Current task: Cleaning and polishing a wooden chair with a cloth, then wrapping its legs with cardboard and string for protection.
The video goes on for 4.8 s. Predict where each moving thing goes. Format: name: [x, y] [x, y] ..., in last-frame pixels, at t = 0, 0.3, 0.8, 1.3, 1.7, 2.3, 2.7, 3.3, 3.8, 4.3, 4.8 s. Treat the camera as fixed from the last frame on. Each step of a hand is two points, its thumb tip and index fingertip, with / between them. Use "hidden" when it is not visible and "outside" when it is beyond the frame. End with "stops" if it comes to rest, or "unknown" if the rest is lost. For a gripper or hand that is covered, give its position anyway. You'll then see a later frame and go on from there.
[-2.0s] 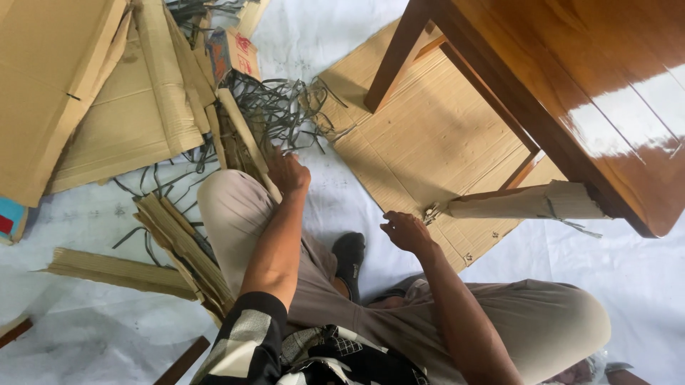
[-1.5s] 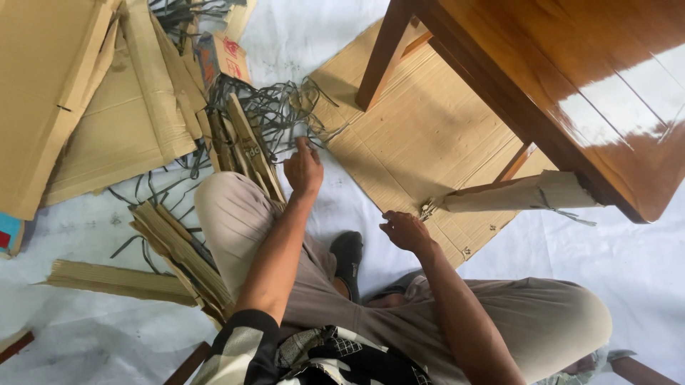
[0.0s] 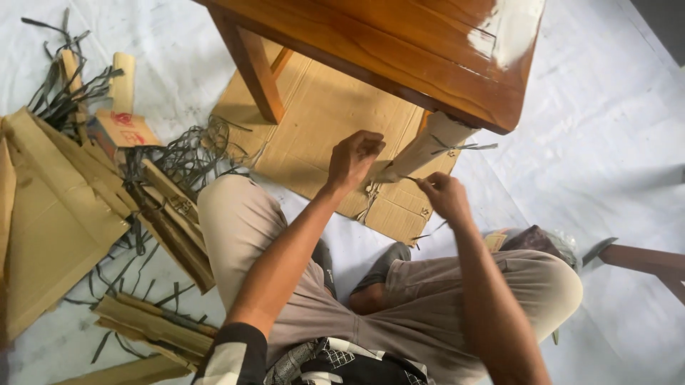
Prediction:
dark tying string: [412, 179] [473, 165] [439, 174] [434, 141] [430, 155] [419, 160] [421, 163] [423, 161] stops
left hand: [382, 148]/[381, 138] [407, 132]/[415, 119] [413, 131]/[423, 126] [401, 133]/[398, 137] [417, 156]/[412, 156] [427, 161]/[418, 164] [430, 166]/[423, 164] [421, 180]/[424, 171] [423, 176]/[423, 173] [420, 163]/[417, 167] [422, 160]/[415, 163]
right hand: [416, 183]/[421, 185] [479, 141]/[481, 144] [457, 140]/[454, 138] [454, 141]/[451, 153] [446, 160]/[439, 161] [419, 175]/[415, 177] [438, 175]/[437, 173] [426, 162]/[426, 162] [430, 172]/[427, 163] [429, 167]/[428, 166] [426, 167]/[428, 164]

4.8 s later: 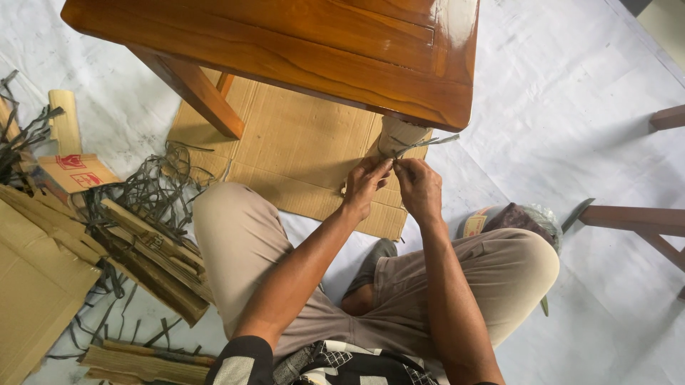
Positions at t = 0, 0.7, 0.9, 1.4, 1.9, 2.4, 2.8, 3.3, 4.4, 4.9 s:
right hand: [396, 168]/[397, 165] [397, 171]/[393, 165] [399, 173]/[396, 166] [414, 152]/[420, 152] [417, 153]/[422, 151] [400, 164]/[399, 158] [396, 160]/[397, 156] stops

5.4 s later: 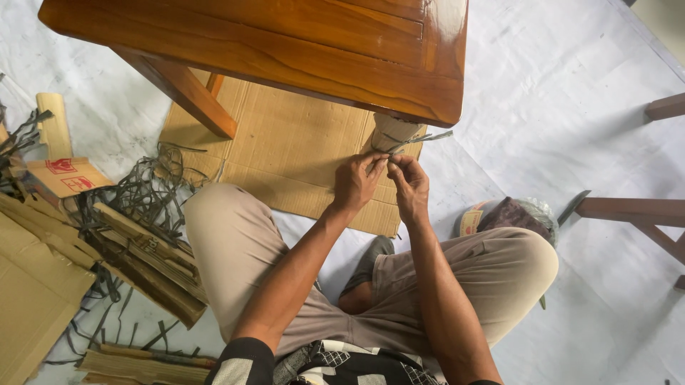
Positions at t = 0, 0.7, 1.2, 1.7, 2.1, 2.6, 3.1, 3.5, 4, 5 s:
dark tying string: hidden hidden hidden hidden hidden [220, 219] [245, 221] [293, 207] [307, 191] [378, 183]
left hand: [382, 161]/[386, 158] [380, 160]/[381, 159] [380, 162]/[380, 161] [354, 175]/[352, 173] [286, 194]/[282, 193] [239, 231]/[233, 230] [295, 218]/[298, 208] [330, 235]/[331, 232] [323, 195]/[329, 192] [360, 174]/[359, 178]
right hand: [388, 164]/[391, 159] [401, 158]/[407, 160] [392, 168]/[396, 170] [363, 183]/[365, 182] [318, 213]/[321, 208] [300, 233]/[300, 226] [302, 205]/[302, 210] [316, 194]/[316, 201] [321, 214]/[329, 225] [401, 186]/[405, 194]

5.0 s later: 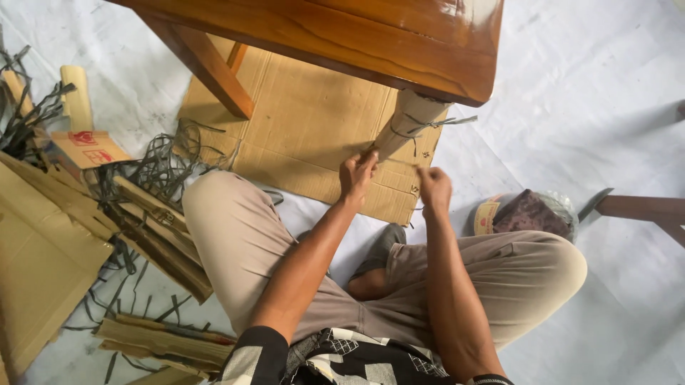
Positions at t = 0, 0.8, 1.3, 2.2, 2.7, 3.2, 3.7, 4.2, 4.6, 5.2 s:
dark tying string: [396, 163] [414, 153] [405, 134] [385, 147] [389, 150] [387, 158] [394, 157] [393, 147] [395, 143] [404, 141]
left hand: [379, 152]/[377, 156] [387, 124]/[408, 108] [383, 118]/[380, 119] [389, 140]/[386, 135] [392, 139]/[390, 138] [398, 141]/[393, 143] [399, 144]/[396, 142] [398, 161]/[396, 150] [395, 146]/[394, 152] [394, 140]/[390, 141]
right hand: [418, 167]/[422, 176] [425, 111]/[422, 118] [422, 122]/[419, 128] [403, 140]/[401, 146] [399, 143]/[396, 149] [387, 154]/[384, 155] [404, 153]/[406, 141] [403, 152]/[401, 141] [401, 148]/[399, 144] [400, 146]/[398, 146]

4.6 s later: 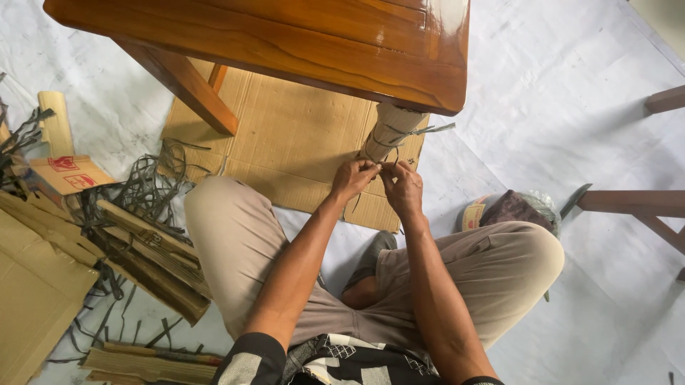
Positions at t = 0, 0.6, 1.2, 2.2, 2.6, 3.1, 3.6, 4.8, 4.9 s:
right hand: [382, 170]/[380, 167] [380, 168]/[379, 169] [382, 172]/[378, 165] [392, 167]/[391, 162] [401, 156]/[401, 155] [399, 152]/[403, 149] [384, 165]/[385, 160] [379, 166]/[376, 167] [378, 166]/[376, 167]

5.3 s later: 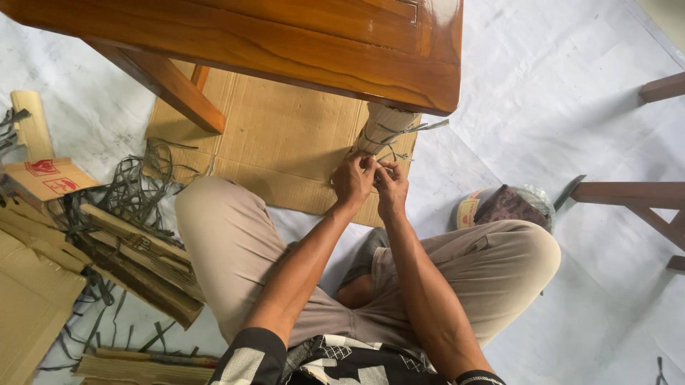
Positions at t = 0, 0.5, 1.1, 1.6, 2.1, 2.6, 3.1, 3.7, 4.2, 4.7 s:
dark looped string: hidden hidden hidden hidden hidden [243, 208] [243, 208] [243, 208] [230, 209] [235, 187]
left hand: [371, 160]/[367, 162] [371, 157]/[366, 164] [371, 158]/[369, 164] [369, 158]/[369, 162] [372, 161]/[368, 162] [359, 170]/[356, 171] [286, 193]/[280, 191] [258, 205]/[251, 202] [261, 204]/[254, 201] [267, 193]/[261, 188]
right hand: [375, 164]/[380, 162] [377, 167]/[376, 161] [374, 170]/[377, 163] [391, 162]/[394, 164] [393, 161]/[395, 164] [386, 165]/[385, 170] [329, 199]/[331, 198] [316, 212]/[317, 207] stops

